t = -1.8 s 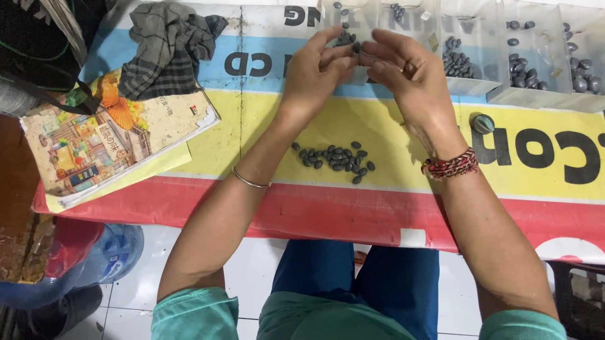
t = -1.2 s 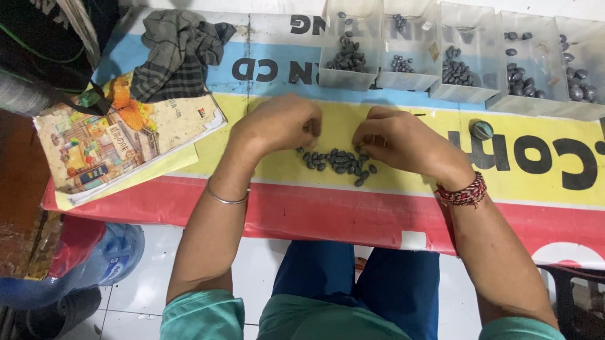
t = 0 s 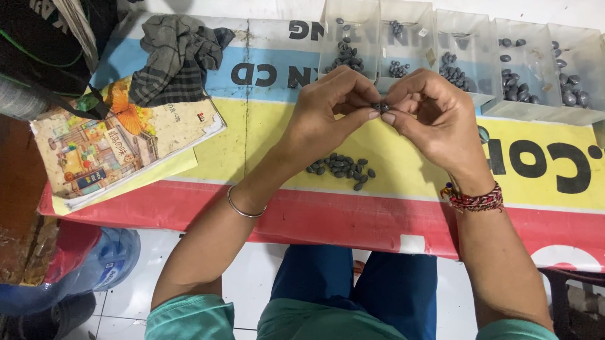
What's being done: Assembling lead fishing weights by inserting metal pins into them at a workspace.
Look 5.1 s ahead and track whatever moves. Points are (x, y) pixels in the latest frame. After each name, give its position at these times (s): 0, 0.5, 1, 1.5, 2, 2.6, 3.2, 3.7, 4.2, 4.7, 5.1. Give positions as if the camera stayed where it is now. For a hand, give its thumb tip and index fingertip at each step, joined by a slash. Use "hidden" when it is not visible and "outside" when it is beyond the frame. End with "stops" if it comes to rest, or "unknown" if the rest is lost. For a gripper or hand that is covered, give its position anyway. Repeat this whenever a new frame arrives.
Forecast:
left hand: (375, 110)/(378, 98) (377, 112)/(384, 104) (380, 114)/(387, 105) (377, 108)/(389, 100) (377, 108)/(388, 102) (376, 108)/(383, 100) (374, 115)/(377, 104) (350, 72)/(343, 47) (338, 149)/(338, 144) (343, 158)/(336, 154) (345, 143)/(341, 140)
right hand: (384, 116)/(389, 99) (382, 118)/(390, 103) (382, 120)/(394, 107) (382, 119)/(397, 103) (387, 118)/(398, 103) (384, 114)/(392, 98) (385, 117)/(385, 98) (381, 73)/(380, 55) (369, 159)/(352, 155) (361, 163)/(350, 157) (373, 153)/(364, 148)

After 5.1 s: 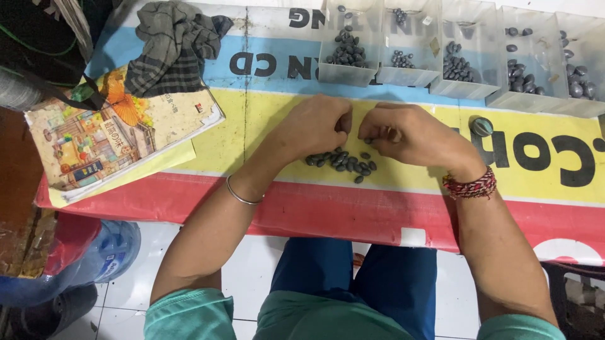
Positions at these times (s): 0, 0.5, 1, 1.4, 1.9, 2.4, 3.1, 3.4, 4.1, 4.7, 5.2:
gray oval lead weight: (368, 141) (372, 141) (381, 103) (385, 101) (387, 98) (391, 93) (388, 90) (389, 92) (388, 91) (387, 95) (385, 101)
gray oval lead weight: hidden (350, 133) (375, 100) (377, 101) (378, 99) (382, 91) (377, 91) (379, 92) (381, 92) (379, 97) (378, 100)
left hand: (346, 134)/(343, 131) (351, 131)/(353, 124) (372, 105)/(373, 94) (375, 99)/(374, 97) (379, 104)/(381, 94) (377, 94)/(384, 84) (377, 97)/(377, 85) (377, 97)/(376, 86) (377, 95)/(375, 88) (380, 102)/(380, 92) (380, 102)/(377, 95)
right hand: (374, 145)/(366, 139) (376, 140)/(369, 133) (377, 112)/(377, 91) (380, 106)/(394, 98) (382, 105)/(397, 98) (388, 101)/(402, 91) (390, 93)/(396, 88) (392, 93)/(395, 88) (386, 96)/(394, 92) (385, 100)/(399, 95) (381, 107)/(397, 102)

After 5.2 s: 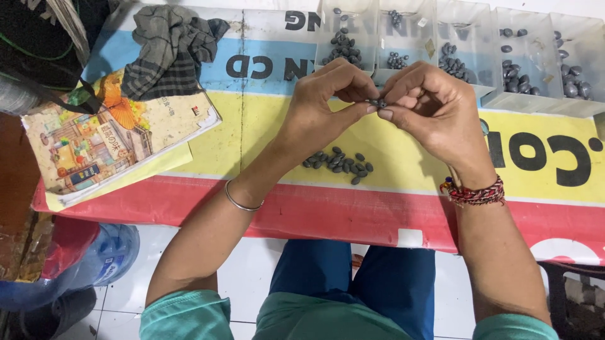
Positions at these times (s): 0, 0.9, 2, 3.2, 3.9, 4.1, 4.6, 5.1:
gray oval lead weight: hidden hidden hidden hidden (378, 102) (382, 99) (383, 96) (384, 92)
left hand: (376, 104)/(373, 97) (348, 66)/(348, 44) (341, 146)/(341, 148) (346, 131)/(345, 122) (369, 103)/(374, 90) (371, 101)/(378, 88) (370, 94)/(381, 78) (372, 95)/(380, 81)
right hand: (377, 109)/(392, 104) (372, 65)/(369, 64) (381, 61)/(370, 48) (369, 133)/(358, 130) (376, 109)/(382, 90) (377, 108)/(386, 90) (377, 102)/(387, 84) (383, 97)/(392, 83)

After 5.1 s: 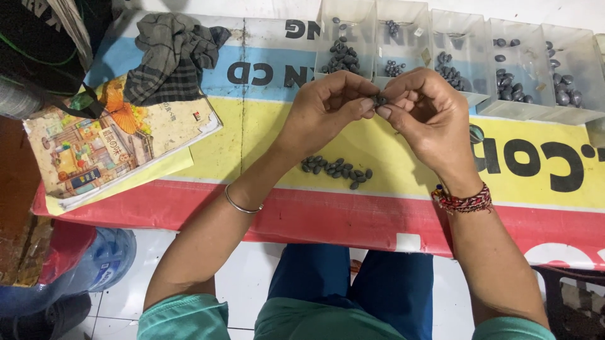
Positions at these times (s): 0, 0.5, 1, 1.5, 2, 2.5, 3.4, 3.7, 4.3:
gray oval lead weight: (382, 100) (384, 100) (383, 102) (386, 99) (362, 73) hidden hidden hidden hidden
gray oval lead weight: (376, 99) (377, 102) (376, 103) (378, 101) (355, 69) hidden hidden hidden hidden
left hand: (370, 102)/(378, 90) (368, 100)/(379, 93) (373, 106)/(378, 98) (374, 106)/(376, 102) (350, 71)/(354, 51) (336, 89)/(339, 94) (341, 159)/(343, 155) (334, 169)/(335, 162) (334, 137)/(340, 135)
right hand: (380, 105)/(389, 91) (381, 105)/(392, 93) (379, 104)/(395, 104) (380, 106)/(394, 100) (369, 70)/(368, 63) (381, 100)/(376, 96) (383, 70)/(377, 65) (369, 107)/(361, 111) (354, 143)/(346, 135)

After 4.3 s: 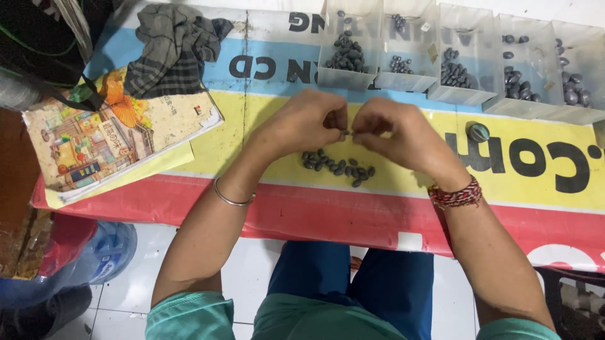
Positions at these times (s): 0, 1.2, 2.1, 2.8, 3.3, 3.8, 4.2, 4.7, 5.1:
gray oval lead weight: (345, 132) (384, 102) (387, 97) (382, 87) (379, 59) hidden hidden hidden hidden
left hand: (338, 132)/(344, 129) (376, 104)/(384, 90) (377, 93)/(382, 83) (372, 89)/(382, 82) (341, 104)/(343, 108) (321, 151)/(327, 148) (333, 138)/(339, 138) (367, 98)/(375, 88) (375, 95)/(383, 84)
right hand: (358, 139)/(350, 130) (381, 107)/(392, 90) (385, 103)/(396, 90) (385, 89)/(388, 75) (379, 60)/(378, 50) (355, 150)/(345, 152) (355, 157)/(350, 154) (379, 99)/(384, 81) (384, 102)/(393, 85)

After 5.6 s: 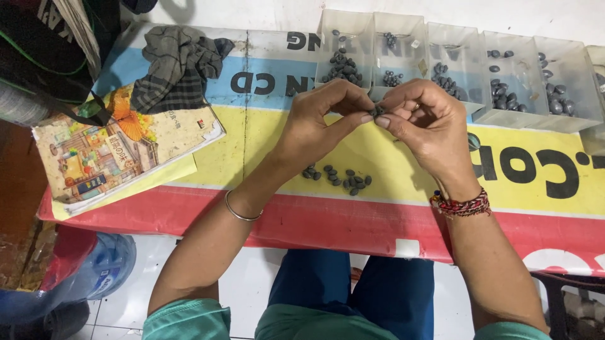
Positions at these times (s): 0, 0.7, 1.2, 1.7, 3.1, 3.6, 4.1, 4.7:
gray oval lead weight: (377, 111) (377, 116) (377, 78) hidden hidden hidden hidden hidden
gray oval lead weight: hidden hidden hidden hidden (375, 115) (376, 114) (378, 114) (357, 77)
gray oval lead weight: hidden hidden hidden (332, 170) (368, 115) (369, 115) (372, 114) (352, 76)
left hand: (370, 114)/(374, 103) (369, 120)/(374, 112) (346, 89)/(349, 83) (330, 168)/(333, 163) (364, 119)/(369, 107) (369, 119)/(374, 107) (366, 114)/(376, 103) (349, 83)/(357, 67)
right hand: (377, 117)/(386, 102) (375, 122)/(385, 106) (384, 81)/(382, 82) (362, 113)/(356, 123) (375, 121)/(382, 103) (373, 119)/(379, 102) (373, 122)/(382, 105) (366, 94)/(362, 80)

